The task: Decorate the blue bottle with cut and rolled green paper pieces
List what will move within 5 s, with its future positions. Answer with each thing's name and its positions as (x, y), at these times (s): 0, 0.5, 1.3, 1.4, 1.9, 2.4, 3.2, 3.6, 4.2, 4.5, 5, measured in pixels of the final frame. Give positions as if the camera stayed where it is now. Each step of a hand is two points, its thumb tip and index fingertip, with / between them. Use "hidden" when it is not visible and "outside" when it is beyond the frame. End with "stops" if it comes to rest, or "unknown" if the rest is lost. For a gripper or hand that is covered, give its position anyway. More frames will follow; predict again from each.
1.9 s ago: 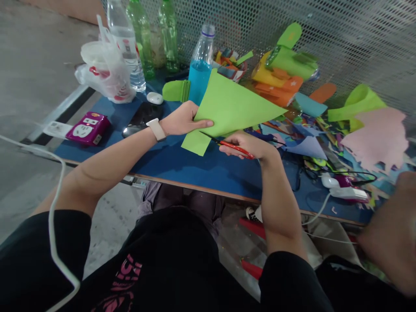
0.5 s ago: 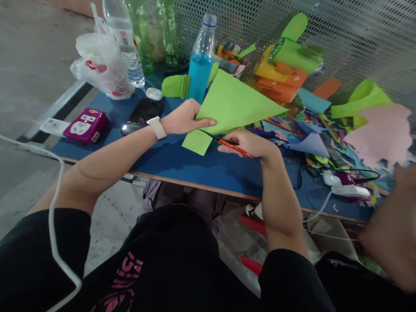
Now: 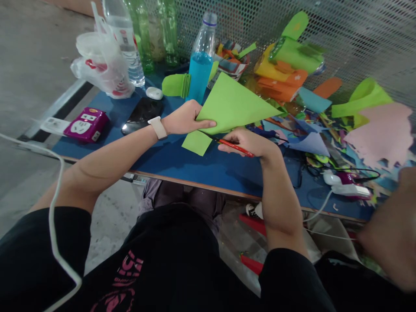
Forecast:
left hand: (218, 126)/(195, 121) (216, 122)/(197, 122) (215, 115)/(192, 117) (216, 115)/(192, 118) (216, 117)/(193, 122) (217, 117)/(193, 122) (220, 120)/(194, 125) (219, 121)/(193, 126) (221, 123)/(193, 127) (220, 121)/(194, 126) (220, 119)/(194, 125)

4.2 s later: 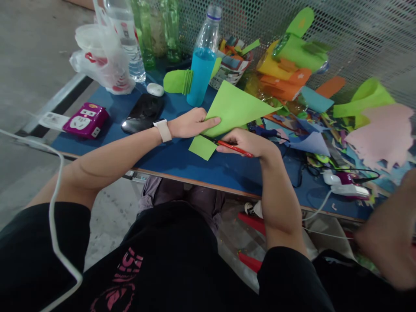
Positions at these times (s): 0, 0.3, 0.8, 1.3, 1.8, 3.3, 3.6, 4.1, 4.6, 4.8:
large green paper sheet: (235, 107) (235, 106) (236, 105) (235, 105) (235, 104) outside outside (170, 14) (178, 54) (178, 54)
red-handled scissors: (224, 144) (223, 144) (223, 144) (223, 143) (222, 143) (222, 144) (224, 144) (225, 142) (225, 142) (220, 135)
left hand: (223, 121)/(194, 124) (222, 119)/(195, 124) (222, 117)/(196, 123) (223, 118)/(196, 124) (224, 117)/(195, 123) (158, 47)/outside outside unknown
right hand: (211, 153)/(237, 148) (211, 152)/(235, 148) (210, 152)/(235, 148) (209, 151)/(235, 148) (209, 151)/(234, 148) (207, 152)/(231, 147) (207, 152)/(231, 147) (206, 152)/(230, 148) (206, 151)/(229, 147) (204, 142)/(224, 143)

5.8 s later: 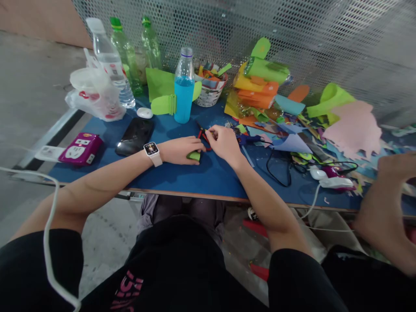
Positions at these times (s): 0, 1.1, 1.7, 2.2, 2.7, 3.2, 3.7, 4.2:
small green paper square: (194, 156) (196, 139) (199, 141) (200, 144) (202, 145) (200, 145) stops
red-handled scissors: (203, 133) (208, 145) stops
left hand: (197, 163)/(203, 154) (195, 136)/(196, 132) (201, 128)/(188, 140) (203, 132)/(196, 142) (204, 133)/(197, 142) (199, 135)/(196, 142) (197, 126)/(192, 139) (198, 133)/(197, 138)
right hand: (206, 132)/(206, 136) (198, 131)/(200, 134) (200, 132)/(197, 132) (199, 131)/(196, 134) (201, 131)/(196, 133) (199, 132)/(195, 132) (199, 133)/(197, 133) (198, 134)/(199, 133)

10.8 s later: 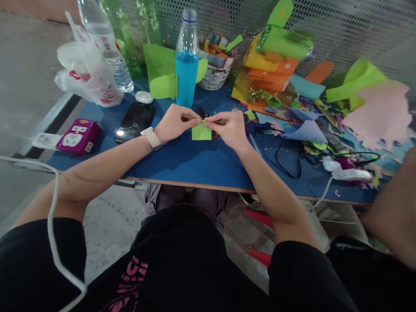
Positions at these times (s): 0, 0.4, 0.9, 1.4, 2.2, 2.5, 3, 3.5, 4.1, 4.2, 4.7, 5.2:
left hand: (201, 121)/(202, 122) (201, 122)/(202, 122) (201, 121)/(200, 124) (201, 123)/(201, 125) (200, 124)/(199, 127) (200, 125)/(198, 127) (200, 125)/(198, 129) (200, 126)/(198, 129) (200, 124)/(197, 129) (201, 124)/(195, 130) (201, 125)/(198, 130) (201, 124)/(190, 132)

